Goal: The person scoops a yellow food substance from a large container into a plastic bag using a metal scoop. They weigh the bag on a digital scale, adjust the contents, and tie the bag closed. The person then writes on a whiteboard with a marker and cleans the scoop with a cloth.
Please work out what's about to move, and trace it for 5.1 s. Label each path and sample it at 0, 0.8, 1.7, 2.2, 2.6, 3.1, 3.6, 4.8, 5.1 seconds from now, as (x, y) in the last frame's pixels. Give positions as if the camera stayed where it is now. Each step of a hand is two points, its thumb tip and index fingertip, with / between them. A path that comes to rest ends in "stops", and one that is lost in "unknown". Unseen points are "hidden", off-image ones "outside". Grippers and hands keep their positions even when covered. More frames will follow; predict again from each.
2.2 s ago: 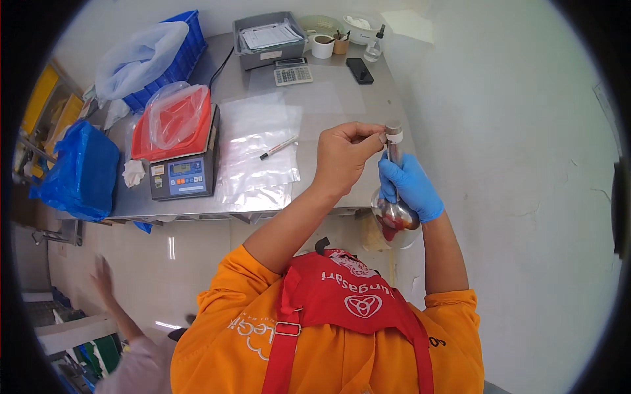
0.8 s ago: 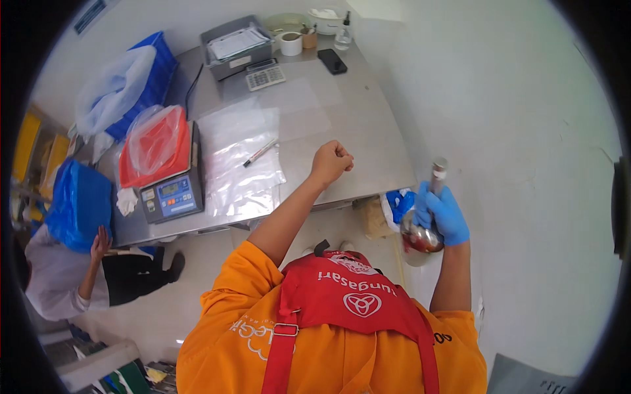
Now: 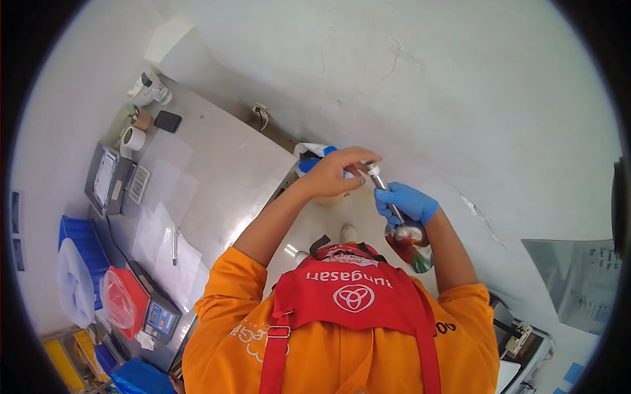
stainless steel scoop: (401, 225) (372, 188) (343, 196) (349, 192) (348, 186) (357, 187) (377, 187) (376, 180) (374, 179)
small white label sticker: (374, 170) hidden hidden (279, 197) (276, 179) (273, 160) hidden hidden hidden
left hand: (362, 176)/(373, 160) (301, 188)/(305, 174) (275, 208)/(275, 198) (272, 204)/(276, 192) (274, 193)/(274, 187) (277, 162)/(276, 159) (313, 164)/(317, 150) (307, 173)/(308, 160) (306, 172)/(308, 158)
right hand: (377, 193)/(386, 206) (318, 196)/(343, 194) (289, 212)/(315, 205) (297, 205)/(321, 203) (294, 194)/(317, 196) (303, 191)/(328, 192) (321, 174)/(348, 183) (320, 182)/(346, 183) (319, 180)/(342, 184)

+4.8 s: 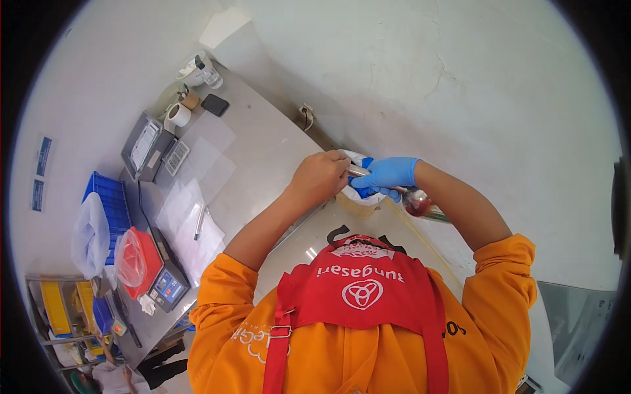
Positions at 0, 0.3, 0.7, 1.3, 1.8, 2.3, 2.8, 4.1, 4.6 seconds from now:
stainless steel scoop: (406, 193) (405, 192) (402, 194) (400, 189) (401, 191) (402, 194) (402, 195) (400, 195) (393, 191)
left hand: (343, 174)/(346, 162) (342, 173)/(346, 160) (336, 164)/(338, 158) (334, 163)/(340, 159) (329, 145)/(331, 139) (342, 166)/(346, 157) (341, 168)/(345, 161) (339, 161)/(343, 158) (339, 150)/(339, 153)
right hand: (354, 184)/(378, 191) (353, 183)/(374, 191) (351, 184)/(373, 191) (346, 174)/(372, 186) (345, 178)/(370, 187) (347, 180)/(373, 190) (348, 183)/(371, 191) stops

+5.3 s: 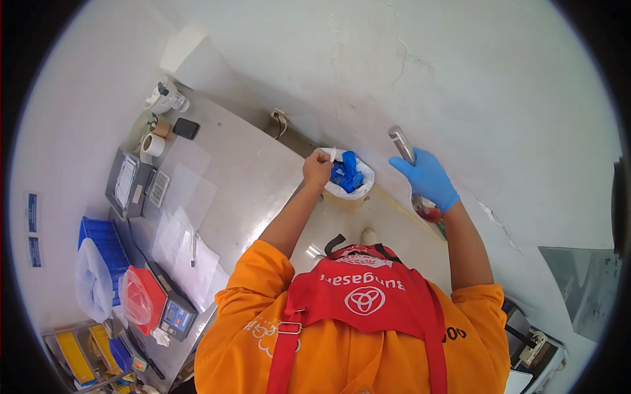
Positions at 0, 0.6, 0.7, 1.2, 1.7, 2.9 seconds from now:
stainless steel scoop: (421, 192) (459, 230) (462, 233) (466, 218) (403, 193) outside
small white label sticker: (331, 155) (345, 171) (346, 170) hidden hidden hidden
left hand: (331, 161)/(331, 160) (342, 163)/(342, 166) (343, 163)/(343, 167) (336, 161)/(336, 161) (322, 228)/(319, 226) (333, 273)/(333, 275)
right hand: (392, 160)/(408, 170) (448, 203)/(455, 214) (453, 206)/(459, 218) (459, 197)/(466, 204) (401, 193)/(407, 192) outside

